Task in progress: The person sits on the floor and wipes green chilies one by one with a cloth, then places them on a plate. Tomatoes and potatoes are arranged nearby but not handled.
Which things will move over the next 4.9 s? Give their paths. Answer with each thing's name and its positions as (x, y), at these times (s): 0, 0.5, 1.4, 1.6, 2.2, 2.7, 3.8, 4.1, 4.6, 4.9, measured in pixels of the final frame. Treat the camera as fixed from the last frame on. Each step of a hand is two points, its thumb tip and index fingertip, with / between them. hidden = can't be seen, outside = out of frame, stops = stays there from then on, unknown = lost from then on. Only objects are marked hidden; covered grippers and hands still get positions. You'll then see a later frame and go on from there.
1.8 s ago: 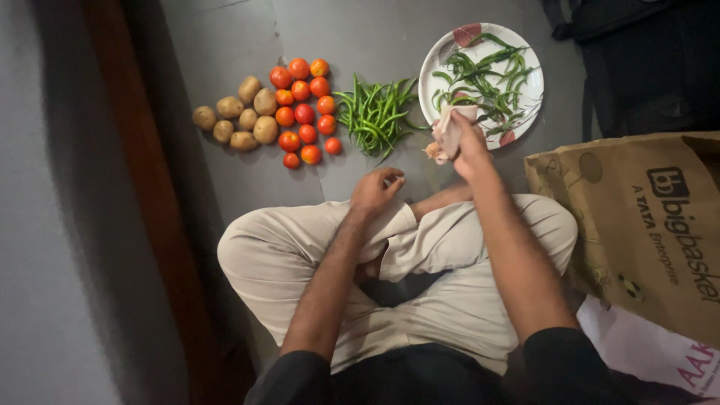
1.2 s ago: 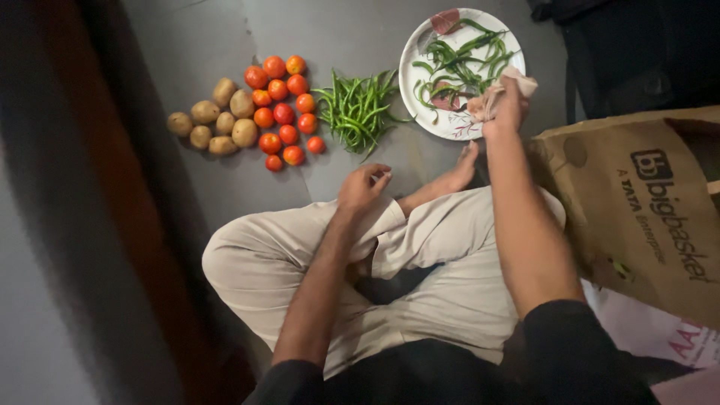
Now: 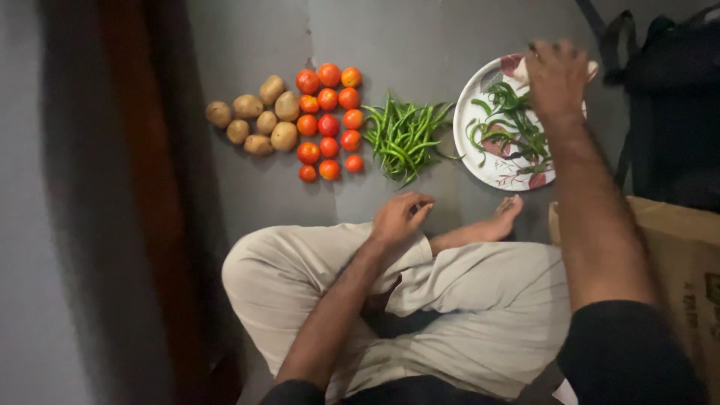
pale pink cloth: (524, 70) (441, 169) (436, 194) (414, 203) (412, 196) (411, 206) stops
green chili: hidden hidden (404, 203) (402, 188) (400, 183) hidden (393, 191) (395, 193) stops
left hand: (430, 208)/(432, 201) (411, 188)/(402, 167) (401, 192)/(395, 184) (401, 197)/(398, 186) (402, 190)/(398, 183) (401, 186)/(403, 188) (388, 186)/(390, 185) (382, 185)/(383, 185) (400, 195)/(400, 191) (401, 196)/(399, 193)
right hand: (537, 69)/(533, 58) (438, 176)/(430, 154) (441, 185)/(437, 177) (416, 204)/(413, 186) (414, 196)/(410, 184) (407, 208)/(410, 196) (403, 216)/(413, 192) (404, 216)/(412, 195) stops

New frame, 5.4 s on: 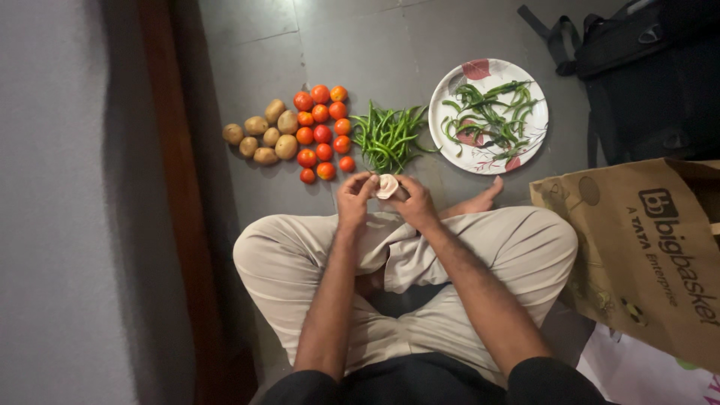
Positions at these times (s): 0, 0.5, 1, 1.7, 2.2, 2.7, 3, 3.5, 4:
pale pink cloth: (387, 188) (384, 198) (384, 205) (398, 185) (380, 195) (391, 183) (390, 184) stops
left hand: (373, 179)/(373, 175) (353, 173)/(353, 169) (379, 181)/(377, 175) (376, 180)/(376, 177) (363, 176)/(361, 169) (381, 185)/(381, 177) (382, 186)/(382, 178) (344, 174)/(344, 167) (368, 182)/(367, 175)
right hand: (385, 198)/(391, 177) (381, 201)/(382, 184) (380, 206)/(379, 193) (396, 183)/(397, 172) (380, 202)/(385, 185) (388, 190)/(392, 176) stops

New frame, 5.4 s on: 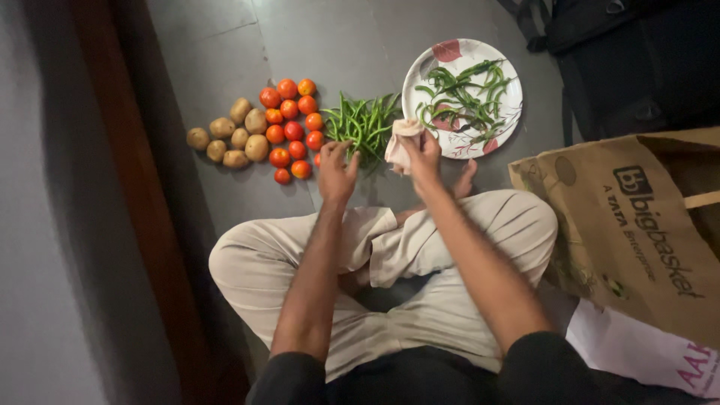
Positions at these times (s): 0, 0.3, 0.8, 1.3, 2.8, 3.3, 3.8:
pale pink cloth: (402, 145) (420, 140) (427, 127) (414, 133) (434, 113) (409, 149) (461, 110)
green chili: hidden hidden hidden hidden hidden (391, 135) (352, 125)
left hand: (358, 153)/(350, 140) (351, 165)/(348, 157) (350, 164)/(348, 158) (352, 163)/(349, 156) (350, 161)/(347, 150) (386, 141)/(387, 136) (353, 137)/(348, 121)
right hand: (400, 139)/(405, 128) (413, 141)/(422, 126) (426, 134)/(429, 120) (420, 140)/(417, 129) (430, 106)/(436, 92) (403, 148)/(400, 133) (455, 110)/(471, 99)

